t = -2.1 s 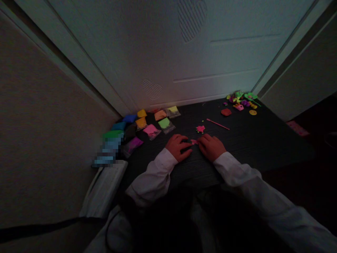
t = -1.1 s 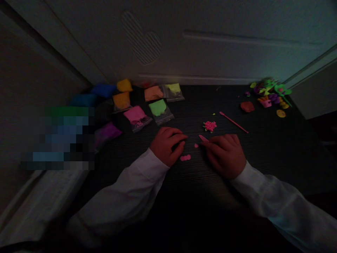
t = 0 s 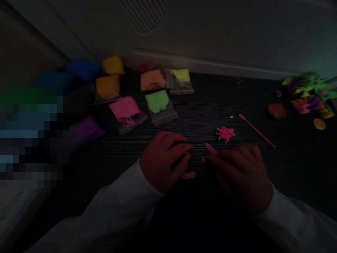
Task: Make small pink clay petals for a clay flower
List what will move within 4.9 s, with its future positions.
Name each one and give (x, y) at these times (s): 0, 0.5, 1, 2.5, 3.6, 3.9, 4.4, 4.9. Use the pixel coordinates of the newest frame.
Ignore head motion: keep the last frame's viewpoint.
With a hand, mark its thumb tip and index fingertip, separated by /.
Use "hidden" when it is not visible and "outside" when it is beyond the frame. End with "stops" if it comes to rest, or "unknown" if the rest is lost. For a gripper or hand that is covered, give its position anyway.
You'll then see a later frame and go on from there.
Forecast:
left hand: (187, 159)/(195, 148) (191, 159)/(192, 149) (195, 157)/(195, 150) (190, 160)/(194, 148) (190, 158)/(194, 148) (189, 155)/(194, 146) (187, 151)/(193, 142) (187, 150)/(193, 142)
right hand: (215, 171)/(206, 157) (213, 176)/(207, 167) (225, 161)/(217, 152) (213, 163)/(211, 156) (214, 167)/(213, 160) (217, 170)/(216, 162) (214, 167)/(214, 160) (208, 166)/(208, 159)

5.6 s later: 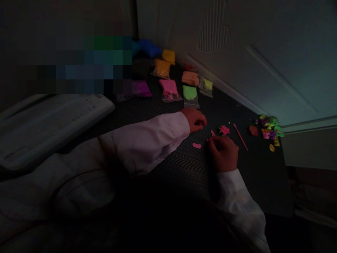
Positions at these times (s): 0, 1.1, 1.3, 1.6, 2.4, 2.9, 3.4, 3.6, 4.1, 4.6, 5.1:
small pink clay petal piece: (207, 140) (210, 139) (213, 128) (212, 125) stops
right hand: (211, 141)/(210, 141) (215, 140)/(214, 139) (219, 133)/(217, 130) (221, 128)/(217, 126) (220, 128)/(216, 126) (218, 129)/(214, 126) (219, 129)/(214, 127) (219, 129)/(213, 127) (221, 128)/(213, 126) (219, 129)/(213, 128) (217, 130)/(213, 128)

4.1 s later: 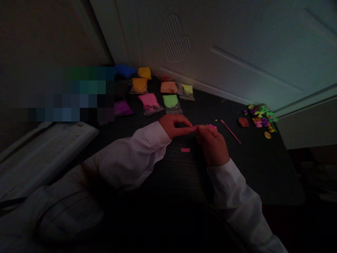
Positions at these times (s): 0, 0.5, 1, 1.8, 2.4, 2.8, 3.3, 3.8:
small pink clay petal piece: (195, 128) (195, 128) (194, 128) (194, 128) (195, 148) (193, 150) stops
left hand: (194, 131)/(193, 129) (193, 130)/(193, 129) (193, 128)/(194, 127) (194, 129)/(193, 128) (192, 125)/(192, 125) (190, 126)/(192, 126) (190, 126)/(191, 127) (190, 149)/(191, 142)
right hand: (202, 129)/(195, 128) (200, 130)/(195, 130) (198, 131)/(195, 130) (197, 131)/(195, 130) (201, 149)/(198, 149) (196, 151)/(195, 151) stops

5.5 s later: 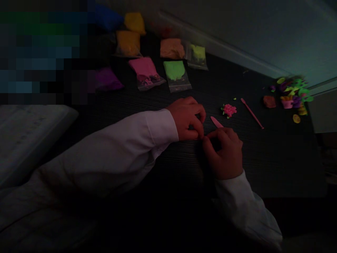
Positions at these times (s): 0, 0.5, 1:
right hand: (207, 140)/(208, 139) (215, 142)/(210, 139) (214, 142)/(207, 137)

